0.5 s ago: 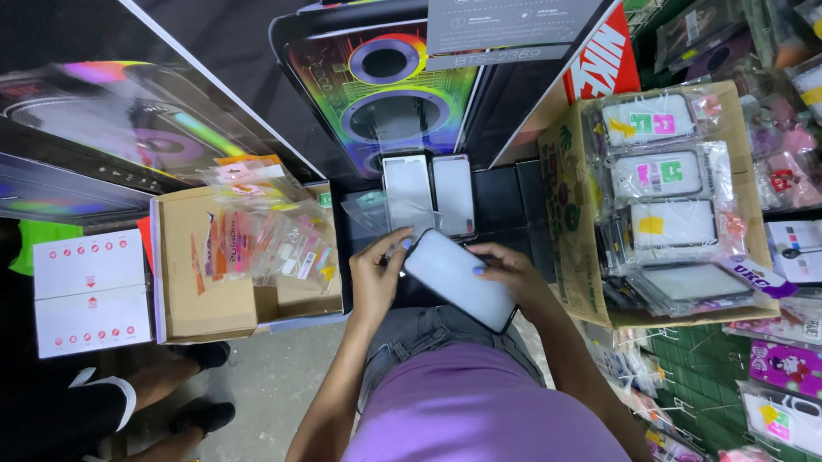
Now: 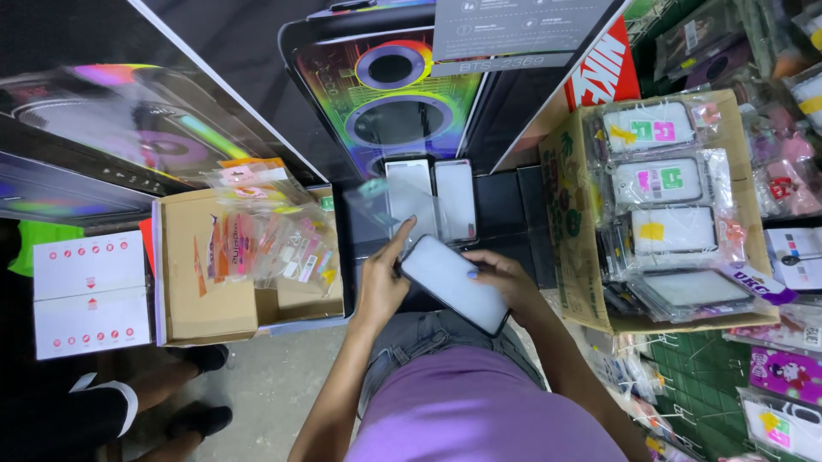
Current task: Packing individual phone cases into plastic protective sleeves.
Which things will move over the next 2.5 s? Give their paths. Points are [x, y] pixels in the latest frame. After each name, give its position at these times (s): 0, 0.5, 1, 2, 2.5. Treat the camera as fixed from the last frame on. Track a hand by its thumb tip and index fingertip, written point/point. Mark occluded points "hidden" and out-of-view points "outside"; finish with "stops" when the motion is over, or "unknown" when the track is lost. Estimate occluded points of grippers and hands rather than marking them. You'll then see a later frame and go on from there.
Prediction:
black-rimmed translucent phone case: [455, 284] [454, 272] [444, 269] [407, 260] [435, 233]
clear plastic sleeve with teal tab: [397, 214] [395, 211] [383, 201] [384, 230] [431, 220]
left hand: [402, 271]/[411, 216] [400, 263]/[403, 211] [407, 261]/[362, 221] [405, 281]/[393, 246] [426, 312]/[431, 277]
right hand: [474, 280]/[461, 260] [473, 270]/[467, 245] [463, 267]/[463, 248] [435, 313]/[431, 266] [441, 307]/[455, 233]

